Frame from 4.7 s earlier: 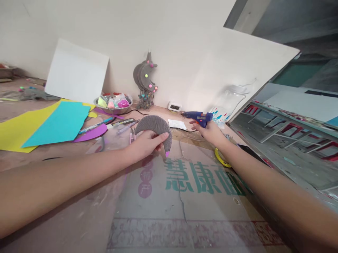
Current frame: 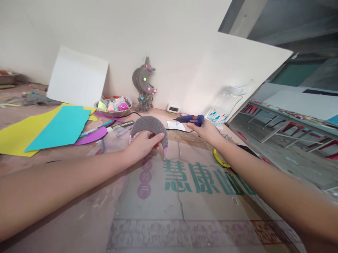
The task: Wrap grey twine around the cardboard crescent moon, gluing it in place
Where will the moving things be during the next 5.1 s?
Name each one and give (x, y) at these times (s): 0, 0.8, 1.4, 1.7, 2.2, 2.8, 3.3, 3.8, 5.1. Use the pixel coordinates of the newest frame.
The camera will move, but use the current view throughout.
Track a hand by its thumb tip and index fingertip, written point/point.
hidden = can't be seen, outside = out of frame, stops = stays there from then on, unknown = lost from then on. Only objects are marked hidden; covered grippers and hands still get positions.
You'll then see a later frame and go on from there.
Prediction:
twine-wrapped cardboard crescent moon: (151, 124) (149, 122) (156, 127) (157, 129) (154, 125) (151, 122) (153, 124) stops
loose strand of grey twine: (168, 157) (168, 155) (170, 153) (169, 153) (174, 148) (171, 148) (171, 152) stops
left hand: (164, 133)/(157, 147) (163, 131)/(159, 143) (167, 140)/(162, 152) (170, 143)/(162, 155) (167, 139)/(163, 155) (165, 135)/(161, 150) (166, 136)/(161, 152) stops
right hand: (188, 124)/(189, 122) (173, 159)/(172, 149) (173, 153)/(170, 154) (170, 153)/(169, 154) (178, 147)/(178, 149) (175, 149)/(176, 147) (173, 152)/(173, 152) (173, 151)/(173, 154) (173, 151)/(173, 155)

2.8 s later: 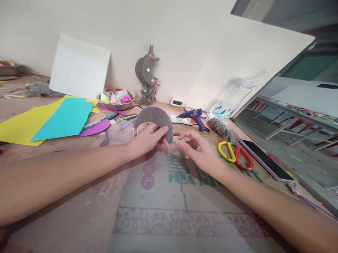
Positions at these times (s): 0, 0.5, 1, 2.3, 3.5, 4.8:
twine-wrapped cardboard crescent moon: (156, 115) (157, 116) (158, 117) (158, 117) (165, 122) (163, 120)
loose strand of grey twine: (176, 141) (175, 145) (175, 145) (175, 145) (180, 144) (184, 137)
left hand: (169, 128)/(165, 143) (170, 129)/(166, 145) (171, 131)/(166, 147) (170, 130)/(167, 146) (177, 137)/(166, 148) (176, 135)/(165, 148)
right hand: (180, 142)/(180, 140) (178, 145)/(177, 145) (177, 144)/(177, 147) (178, 144)/(177, 149) (180, 141)/(184, 151) (190, 131)/(192, 141)

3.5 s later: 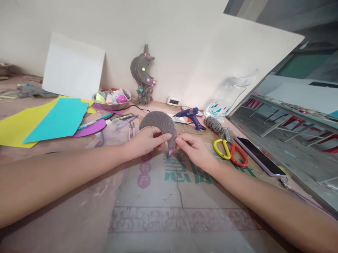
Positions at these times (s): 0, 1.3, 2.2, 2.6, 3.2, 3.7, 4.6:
twine-wrapped cardboard crescent moon: (160, 120) (159, 119) (158, 119) (158, 118) (156, 115) (155, 115) (168, 120)
loose strand of grey twine: (176, 142) (179, 135) (173, 142) (178, 142) (175, 139) (172, 142) (174, 143)
left hand: (172, 135)/(162, 147) (171, 133)/(161, 147) (171, 134)/(160, 147) (170, 132)/(160, 145) (169, 128)/(161, 142) (168, 127)/(161, 142) (172, 134)/(171, 137)
right hand: (176, 139)/(179, 149) (186, 129)/(187, 139) (174, 143)/(173, 143) (184, 132)/(183, 136) (177, 138)/(174, 132) (175, 140)/(175, 144) (175, 142)/(176, 142)

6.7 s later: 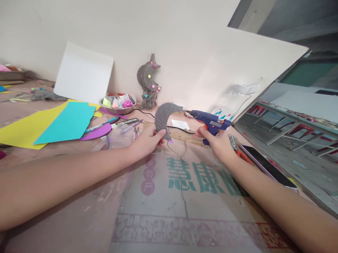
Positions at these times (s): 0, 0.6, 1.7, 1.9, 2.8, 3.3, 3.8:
blue hot glue gun: (210, 122) (201, 149) (197, 149) stops
loose strand of grey twine: (176, 153) (170, 149) stops
right hand: (200, 126)/(200, 132) (190, 155)/(190, 154) (188, 154)/(191, 153) (187, 154)/(191, 153) (187, 154)/(190, 152) (187, 154)/(190, 153) (188, 152)/(189, 150)

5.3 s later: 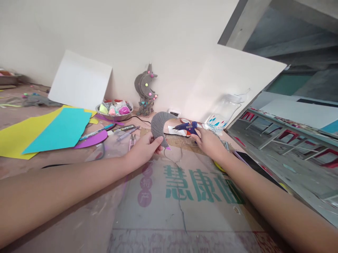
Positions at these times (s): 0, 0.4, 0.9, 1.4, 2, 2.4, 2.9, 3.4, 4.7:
twine-wrapped cardboard crescent moon: (158, 124) (156, 123) (161, 129) (164, 141) (166, 140) (164, 129) (164, 127) (166, 127) (170, 130)
loose strand of grey twine: (172, 160) (173, 158) (173, 155) (176, 153) (177, 153) (180, 149) (180, 149) (178, 151) (177, 154)
left hand: (164, 137)/(161, 144) (165, 137)/(162, 144) (167, 143)/(164, 149) (173, 153)/(173, 154) (175, 163)/(171, 151) (174, 153)/(168, 144) (174, 151)/(168, 144) (174, 153)/(169, 145) (170, 145)/(171, 151)
right hand: (191, 135)/(194, 131) (168, 166)/(166, 155) (178, 155)/(172, 158) (180, 154)/(175, 156) (182, 151)/(177, 154) (187, 148)/(182, 151) (185, 145)/(181, 143) (179, 154)/(175, 148) (179, 155)/(175, 156)

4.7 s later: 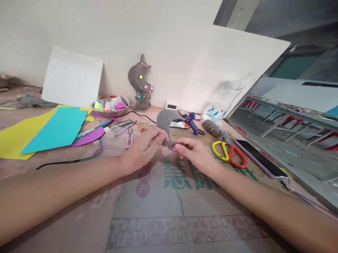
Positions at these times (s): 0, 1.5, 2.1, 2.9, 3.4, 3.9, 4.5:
twine-wrapped cardboard crescent moon: (164, 121) (164, 119) (164, 119) (168, 125) (170, 125) (170, 127) (164, 119)
left hand: (165, 135)/(167, 141) (171, 149)/(167, 141) (170, 149)/(166, 141) (166, 138)/(168, 146) (168, 139)/(167, 150) (171, 141)/(166, 148) (163, 132)/(160, 141)

